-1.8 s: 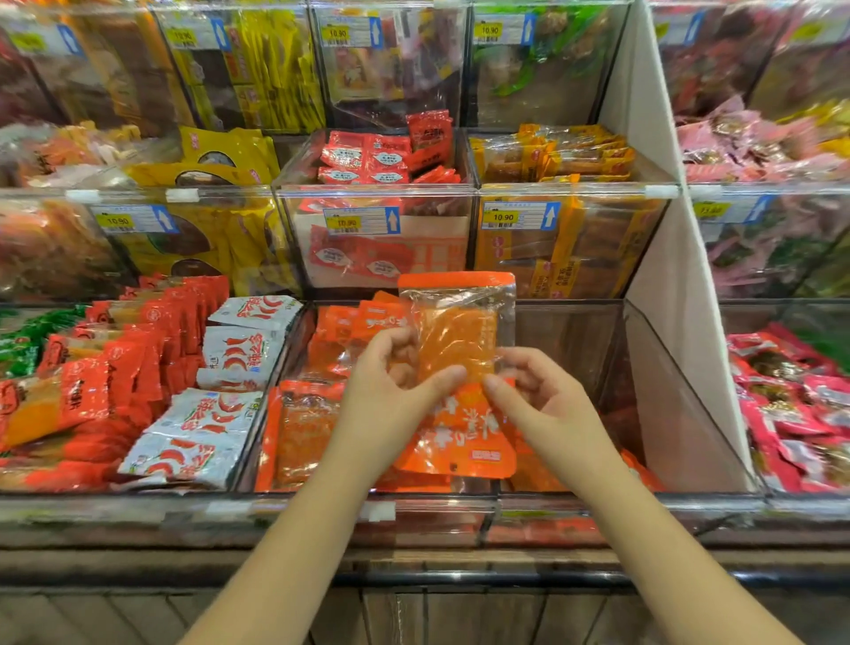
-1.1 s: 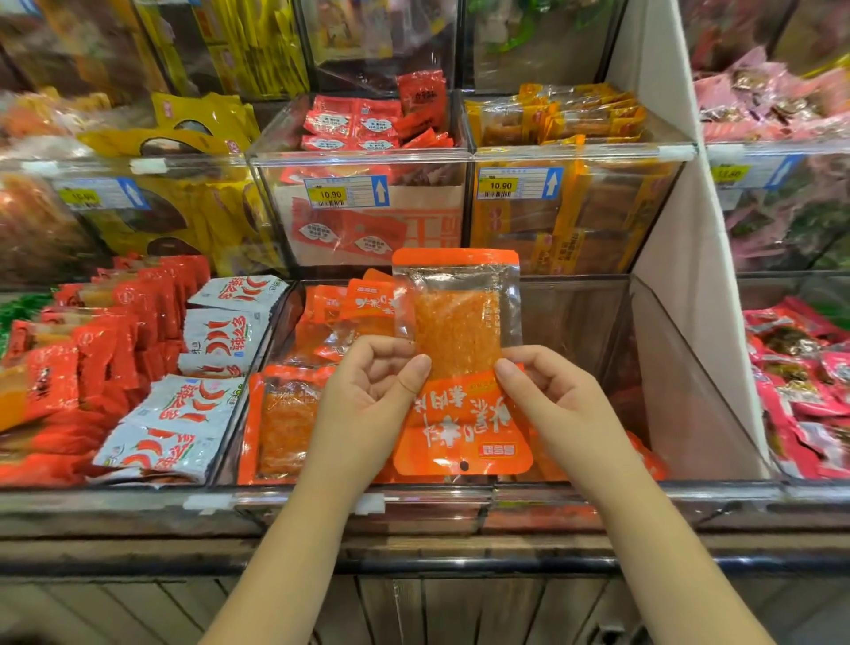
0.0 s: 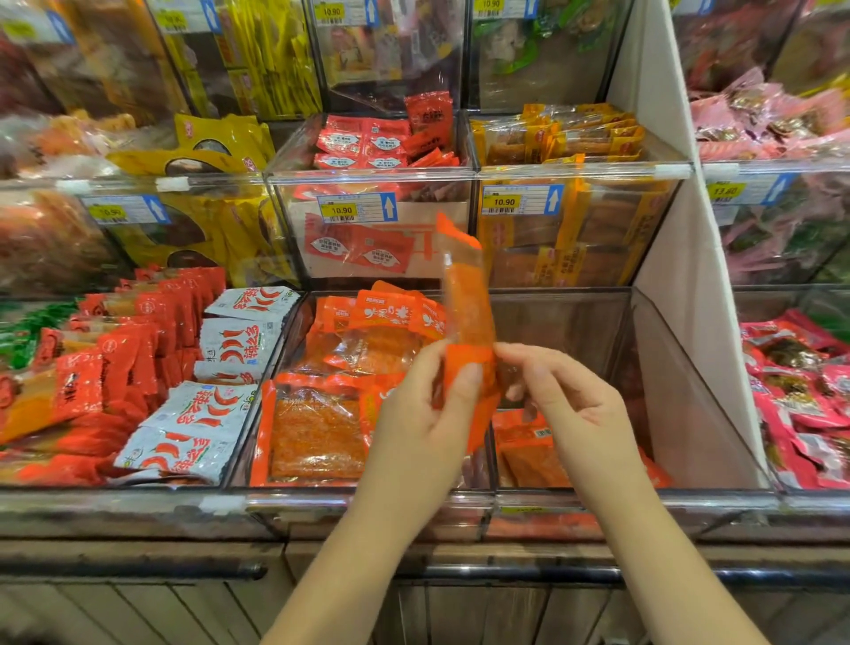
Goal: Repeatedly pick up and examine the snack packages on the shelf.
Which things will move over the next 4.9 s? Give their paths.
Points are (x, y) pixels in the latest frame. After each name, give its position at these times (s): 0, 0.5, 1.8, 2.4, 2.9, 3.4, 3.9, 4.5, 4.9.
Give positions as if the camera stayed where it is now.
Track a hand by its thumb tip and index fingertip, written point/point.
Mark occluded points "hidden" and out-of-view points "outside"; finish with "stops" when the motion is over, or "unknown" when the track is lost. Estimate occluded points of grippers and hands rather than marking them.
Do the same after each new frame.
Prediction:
orange snack packet: (467, 332) (483, 339) (585, 390) (550, 432) (563, 439) (563, 439) (563, 439) hidden hidden
orange snack packet: (325, 430) (325, 430) (325, 430) (325, 430) (325, 430) (348, 437) (357, 369) (450, 335) (446, 339)
left hand: (474, 366)/(484, 348) (446, 379)/(452, 353) (558, 445)/(514, 375) (584, 467)/(496, 402) (519, 402)/(521, 371) (359, 425)/(343, 391) (333, 371)/(316, 350) (424, 372)/(424, 352) (421, 377)/(421, 353)
right hand: (536, 362)/(509, 346) (511, 381)/(518, 346) (586, 384)/(576, 354) (549, 438)/(559, 409) (544, 393)/(532, 390) (454, 389)/(482, 340) (470, 376)/(480, 343) (488, 368)/(479, 353) (496, 371)/(479, 353)

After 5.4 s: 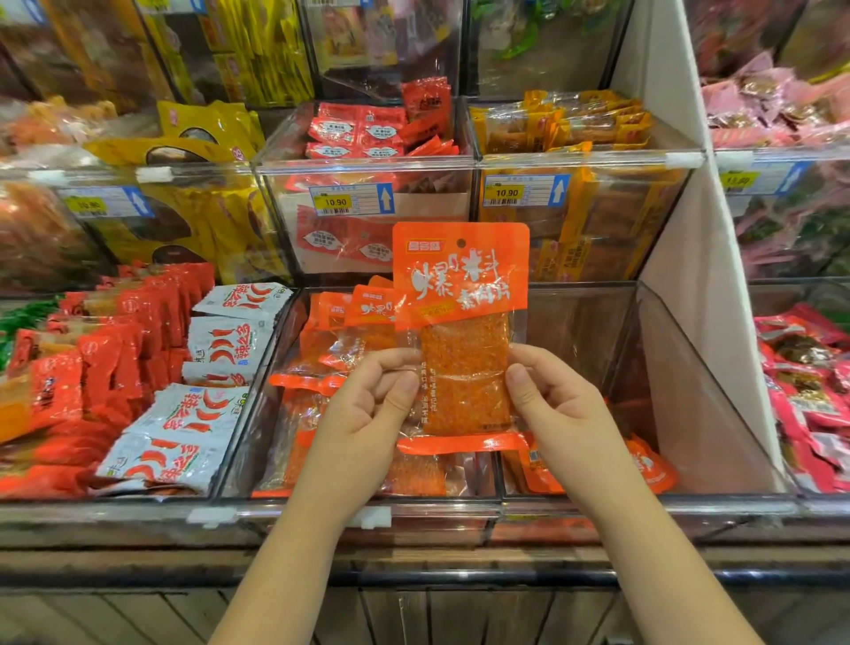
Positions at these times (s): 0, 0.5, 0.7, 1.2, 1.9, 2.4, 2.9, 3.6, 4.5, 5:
orange snack packet: (462, 338) (460, 337) (467, 336) (453, 322) (456, 333) (457, 338) (557, 359) (575, 416) (596, 413) (596, 413)
orange snack packet: (368, 328) (368, 328) (368, 328) (368, 328) (368, 328) (368, 328) (368, 328) (368, 328) (380, 328) (432, 336)
left hand: (413, 375)/(425, 354) (412, 376)/(418, 351) (417, 378)/(397, 340) (449, 383)/(459, 348) (427, 390)/(428, 357) (425, 386)/(432, 363) (499, 419)/(495, 380) (621, 473)/(510, 364) (427, 329)/(393, 318) (423, 318)/(407, 320)
right hand: (515, 370)/(488, 348) (509, 368)/(479, 351) (507, 373)/(484, 353) (515, 373)/(501, 341) (499, 384)/(498, 360) (501, 385)/(499, 361) (566, 371)/(553, 324) (603, 436)/(595, 416) (458, 365)/(483, 325) (467, 363)/(481, 322)

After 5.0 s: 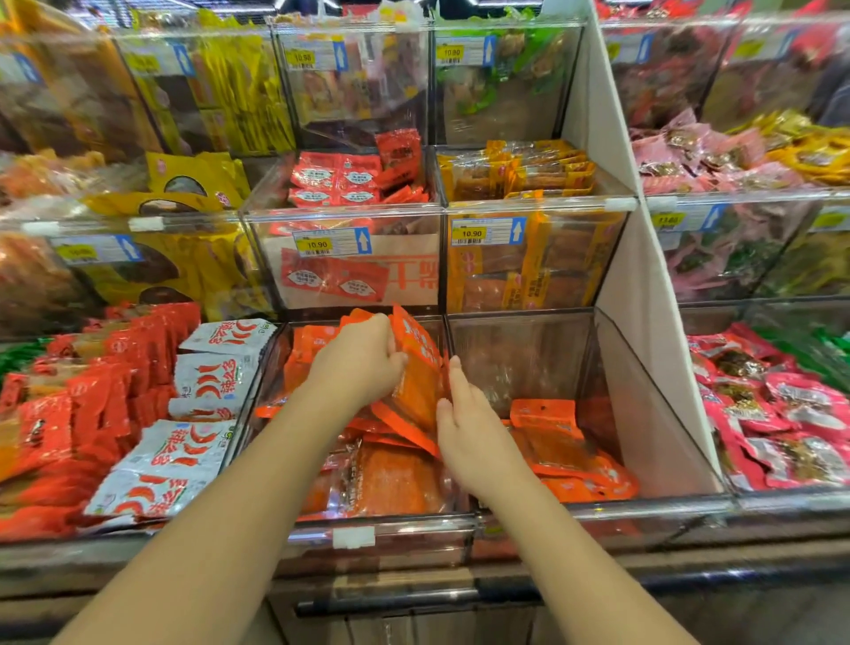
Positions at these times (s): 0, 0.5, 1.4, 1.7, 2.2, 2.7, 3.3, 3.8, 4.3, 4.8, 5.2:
orange snack packet: (409, 366) (420, 379) (425, 375) (427, 373) (399, 364) (416, 366) (499, 373) (505, 457) (511, 457) (550, 448) (550, 448)
left hand: (401, 349)/(386, 351) (390, 393)/(380, 386) (399, 413)/(402, 397) (396, 409)/(392, 381) (421, 419)/(416, 371) (384, 408)/(392, 376) (426, 432)/(426, 402) (547, 485)/(470, 384) (544, 482)/(471, 386) (373, 377)/(331, 357) (389, 379)/(348, 366)
right hand: (442, 389)/(454, 350) (452, 394)/(444, 380) (459, 402)/(443, 384) (461, 402)/(447, 380) (464, 404)/(442, 379) (461, 410)/(454, 391) (503, 385)/(518, 324) (524, 498)/(493, 439) (521, 491)/(513, 480) (427, 397)/(450, 353) (432, 400)/(453, 349)

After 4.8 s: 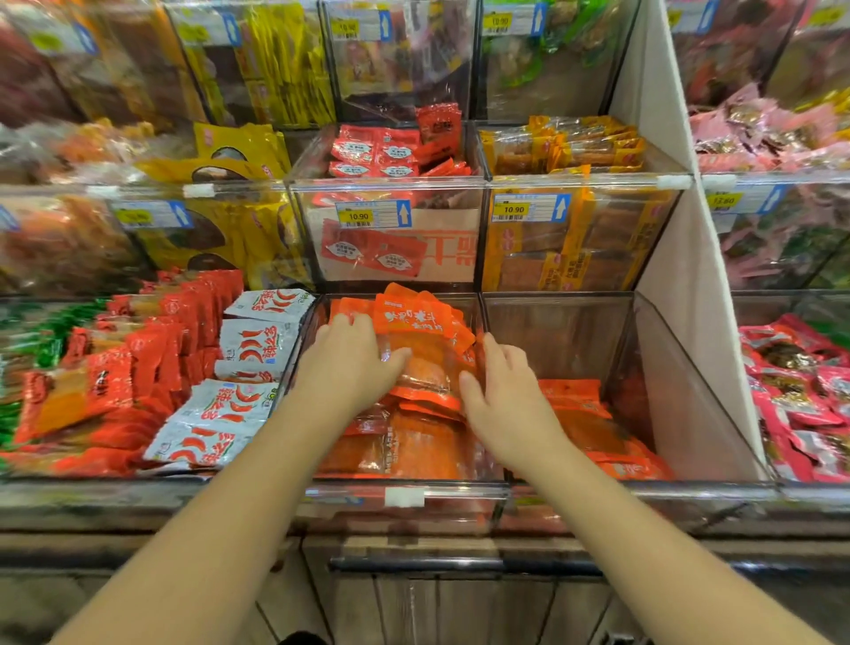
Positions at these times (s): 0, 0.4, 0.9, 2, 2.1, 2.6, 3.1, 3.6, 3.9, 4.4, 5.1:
orange snack packet: (418, 352) (421, 354) (424, 317) (461, 359) (461, 358) (464, 353) (461, 324) (465, 341) (465, 350) (473, 359) (535, 402)
left hand: (410, 348)/(368, 327) (424, 352)/(383, 337) (402, 323)/(386, 318) (412, 370)/(428, 362) (407, 367)/(428, 363) (415, 375)/(412, 341) (458, 373)/(456, 332) (437, 387)/(445, 355) (439, 390)/(445, 360) (453, 394)/(447, 364) (605, 449)/(520, 352)
right hand: (463, 370)/(485, 329) (467, 373)/(489, 324) (491, 348)/(486, 332) (509, 368)/(483, 369) (509, 368)/(482, 369) (502, 373)/(490, 357) (521, 369)/(506, 338) (503, 378)/(498, 359) (508, 372)/(503, 350) (498, 388)/(515, 314) (519, 431)/(530, 398)

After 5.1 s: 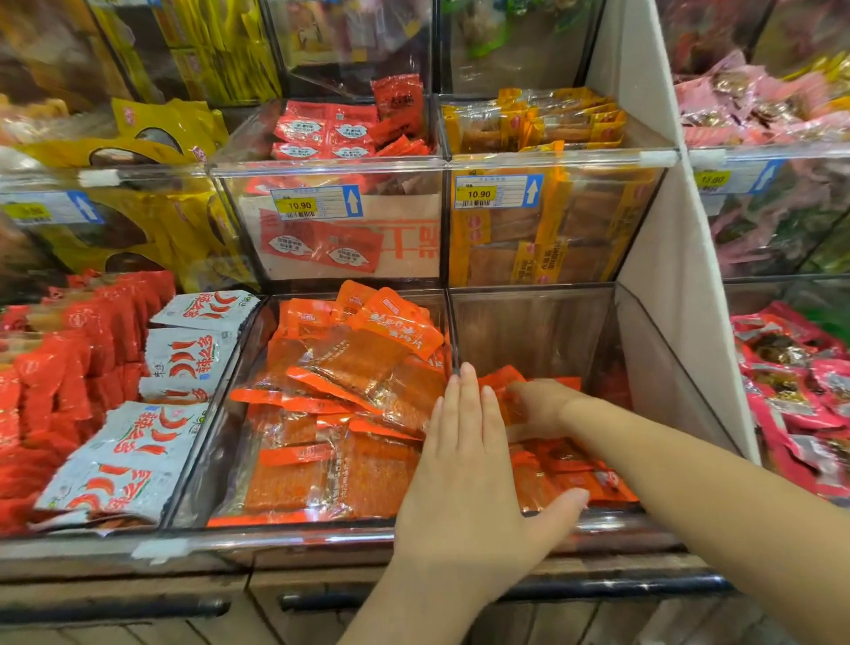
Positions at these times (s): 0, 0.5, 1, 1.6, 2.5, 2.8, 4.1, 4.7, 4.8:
orange snack packet: (369, 350) (369, 350) (369, 350) (364, 348) (403, 362) (396, 365) (372, 368) (385, 377) (384, 377)
left hand: (585, 477)/(487, 363) (511, 429)/(508, 393) (347, 358)/(324, 339) (378, 377)/(324, 348) (382, 395)/(386, 377) (378, 403)/(382, 384) (385, 412)/(392, 373) (354, 386)/(368, 353) (352, 386)/(369, 355)
right hand: (494, 439)/(507, 400) (504, 418)/(506, 403) (433, 388)/(444, 346) (434, 395)/(457, 339) (448, 389)/(441, 371) (448, 391)/(440, 377) (450, 397)/(435, 367) (447, 397)/(448, 379) (447, 398)/(448, 380)

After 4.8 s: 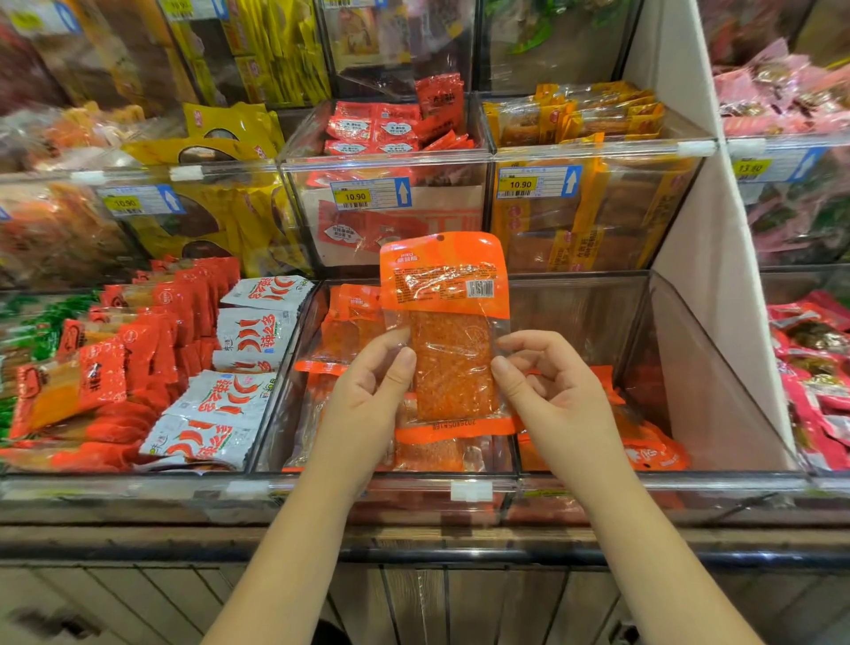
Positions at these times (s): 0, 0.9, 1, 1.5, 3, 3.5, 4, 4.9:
orange snack packet: (449, 338) (521, 327) (582, 325) (591, 393) (611, 401) stops
orange snack packet: hidden (443, 346) (443, 346) (443, 346) (448, 356) (437, 322) (467, 338) (464, 328)
left hand: (412, 352)/(425, 326) (460, 376)/(450, 339) (525, 400)/(510, 352) (626, 456)/(524, 348) (462, 360)/(420, 329) (438, 325)/(412, 318) (430, 366)/(434, 359) (419, 364)/(428, 353)
right hand: (496, 365)/(498, 348) (536, 344)/(551, 275) (581, 339)/(590, 283) (568, 408)/(609, 382) (482, 361)/(496, 312) (492, 351)/(496, 322) (494, 359)/(494, 353) (508, 352)/(492, 339)

